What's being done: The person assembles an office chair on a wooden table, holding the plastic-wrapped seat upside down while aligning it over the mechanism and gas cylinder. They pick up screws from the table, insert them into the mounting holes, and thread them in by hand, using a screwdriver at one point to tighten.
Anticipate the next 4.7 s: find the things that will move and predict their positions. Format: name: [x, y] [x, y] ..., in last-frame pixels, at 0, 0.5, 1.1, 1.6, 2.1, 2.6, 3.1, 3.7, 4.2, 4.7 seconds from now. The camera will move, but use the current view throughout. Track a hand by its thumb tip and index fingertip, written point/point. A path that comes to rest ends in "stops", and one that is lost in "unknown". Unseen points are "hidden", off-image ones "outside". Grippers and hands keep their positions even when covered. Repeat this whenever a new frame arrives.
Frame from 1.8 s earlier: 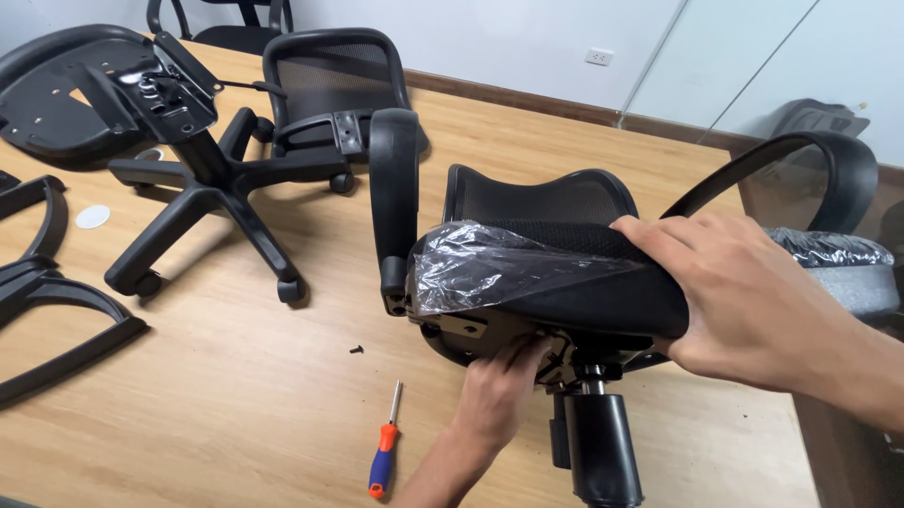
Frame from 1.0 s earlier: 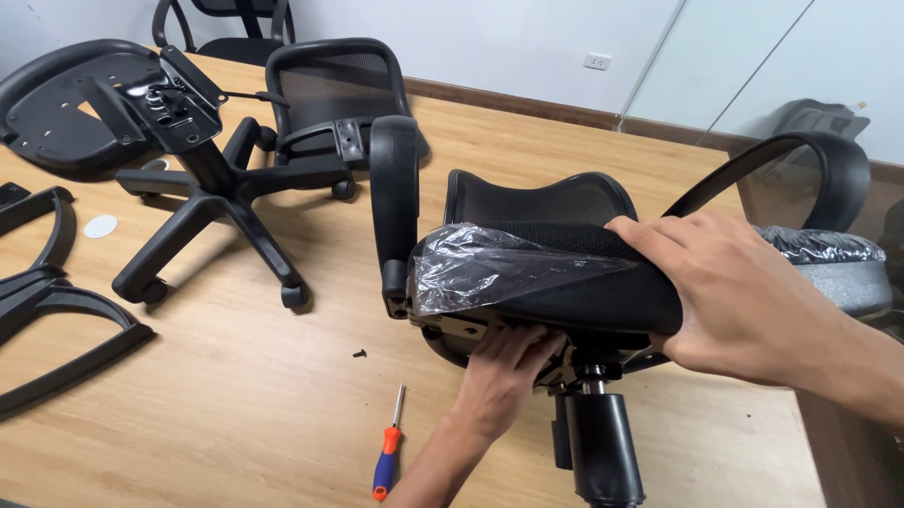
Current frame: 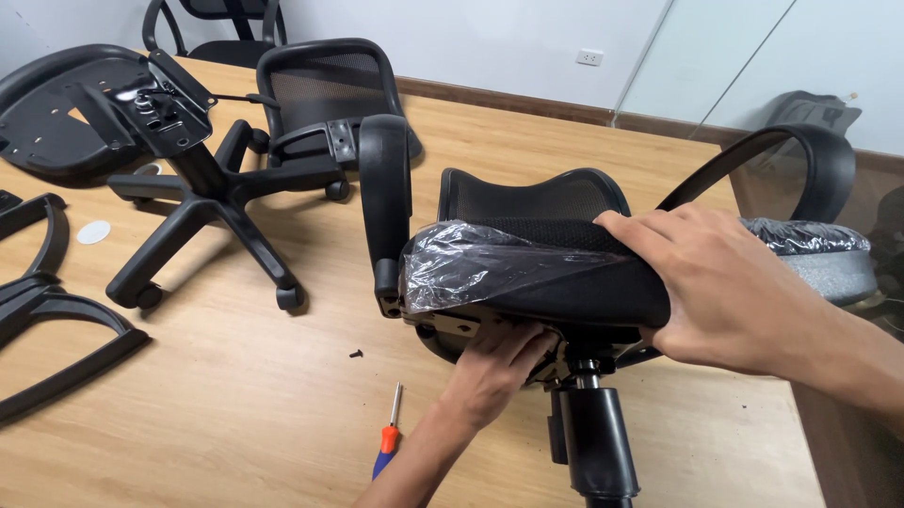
black office chair with plastic-wrapped seat: [589, 285] [587, 284] [589, 282] [588, 282] [580, 283] [578, 283] [576, 280] [589, 284] [628, 279] [613, 279]
left hand: [528, 352]/[546, 335] [533, 350]/[547, 337] [527, 350]/[549, 331] [525, 352]/[550, 330] [518, 350]/[547, 332] [364, 361]/[365, 336] [354, 366]/[353, 363] [593, 390]/[601, 387] [614, 333]/[625, 323] [534, 301]/[586, 222]
right hand: [653, 325]/[615, 216] [651, 321]/[614, 218] [642, 324]/[613, 217] [651, 324]/[610, 213] [630, 321]/[607, 221] [650, 312]/[622, 206] [653, 318]/[620, 213] [654, 319]/[606, 208] [669, 311]/[607, 211] [657, 319]/[606, 209]

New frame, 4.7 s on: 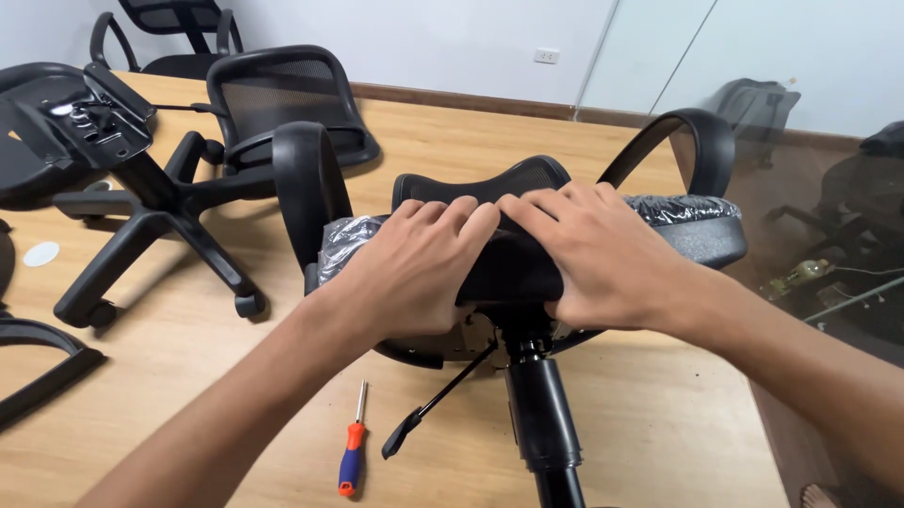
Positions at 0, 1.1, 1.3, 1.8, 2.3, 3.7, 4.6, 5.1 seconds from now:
black office chair with plastic-wrapped seat: [514, 265] [525, 274] [524, 274] [525, 275] [533, 277] [529, 269] stops
left hand: [445, 291]/[484, 213] [596, 350]/[610, 376] [589, 329]/[612, 334] [599, 306]/[623, 320] [606, 300]/[624, 323] [601, 307]/[613, 313] [603, 308]/[604, 310] [612, 305]/[613, 318]
right hand: [558, 300]/[503, 200] [665, 279]/[643, 193] [679, 279]/[646, 195] [674, 276]/[645, 191] [669, 279]/[641, 199] [687, 269]/[643, 188] [676, 275]/[642, 187] [681, 269]/[645, 187]

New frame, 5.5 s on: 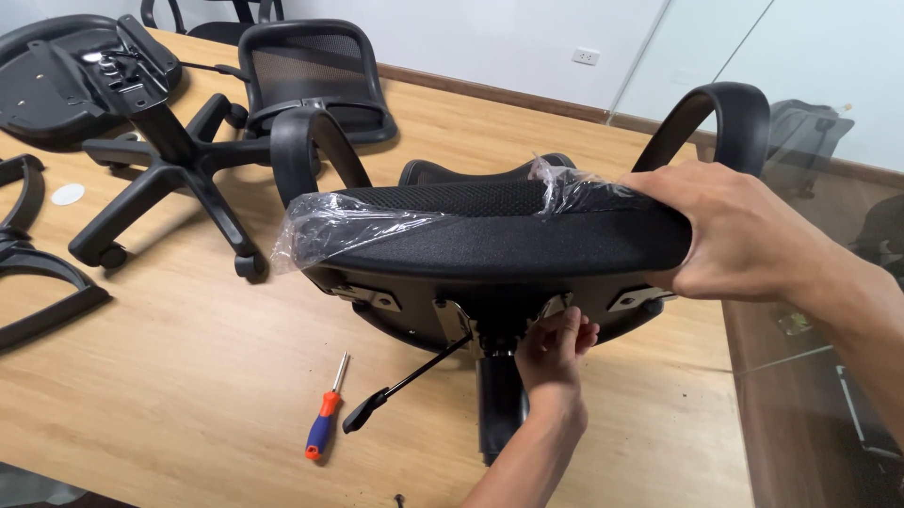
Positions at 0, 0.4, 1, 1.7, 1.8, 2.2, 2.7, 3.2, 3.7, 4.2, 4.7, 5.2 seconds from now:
left hand: [576, 309]/[579, 322] [574, 301]/[577, 317] [571, 305]/[566, 315] [581, 304]/[569, 312] [574, 304]/[568, 311] [570, 300]/[568, 309] [566, 293]/[575, 305] [565, 306]/[580, 305] [571, 301]/[587, 310] [570, 299]/[588, 313] [556, 296]/[588, 310] [563, 293]/[588, 311]

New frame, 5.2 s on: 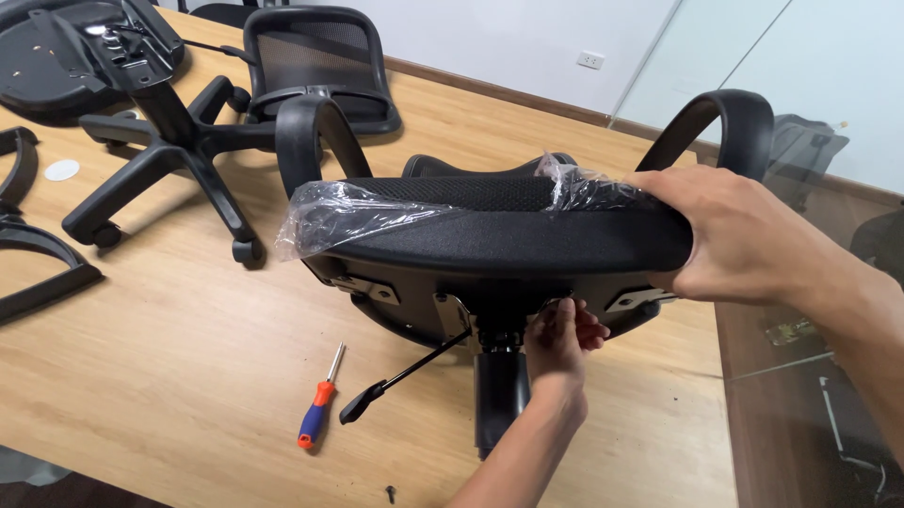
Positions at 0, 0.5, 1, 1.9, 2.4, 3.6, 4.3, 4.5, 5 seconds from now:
left hand: [566, 293]/[591, 312] [562, 298]/[586, 318] [564, 304]/[590, 308] [564, 298]/[588, 317] [570, 298]/[589, 304] [570, 309]/[566, 313] [566, 322]/[579, 306] [559, 306]/[576, 308] [562, 304]/[573, 306]

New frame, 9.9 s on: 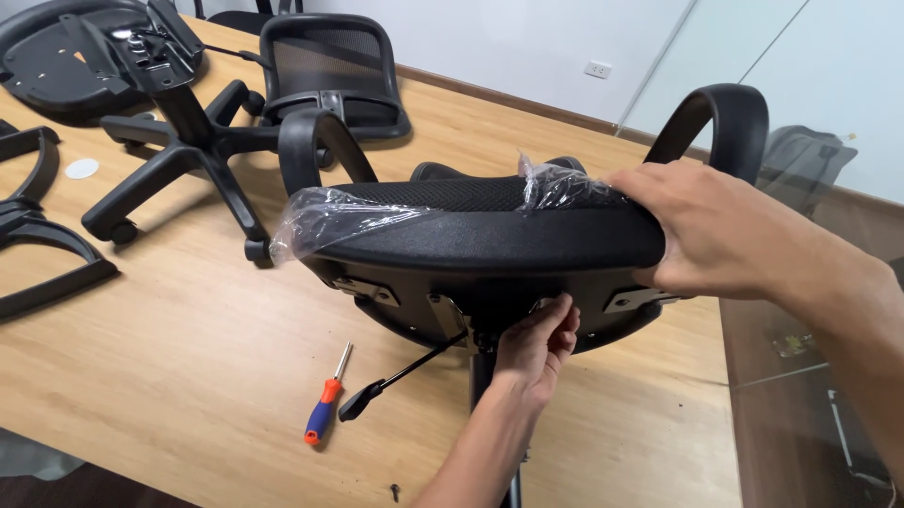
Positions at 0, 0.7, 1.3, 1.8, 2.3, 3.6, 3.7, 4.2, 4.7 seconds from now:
black office chair with plastic-wrapped seat: [484, 251] [483, 254] [481, 250] [482, 247] [511, 252] [498, 232] [500, 230] [519, 225] [519, 225]
small black screw: hidden hidden hidden hidden [309, 328] [339, 274] [400, 294] [587, 348] [586, 315]
left hand: [565, 298]/[565, 304] [561, 300]/[569, 311] [457, 307]/[469, 318] [310, 343]/[311, 341] [319, 334]/[315, 318] [336, 278]/[345, 275] [392, 297]/[401, 296] [591, 343]/[587, 344] [586, 314]/[581, 315]
right hand: [639, 274]/[610, 186] [641, 275]/[608, 187] [633, 264]/[614, 185] [658, 268]/[645, 185] [673, 290]/[670, 212] [671, 292]/[674, 198] [668, 281]/[672, 191] [646, 315]/[648, 290] [604, 329]/[584, 318]

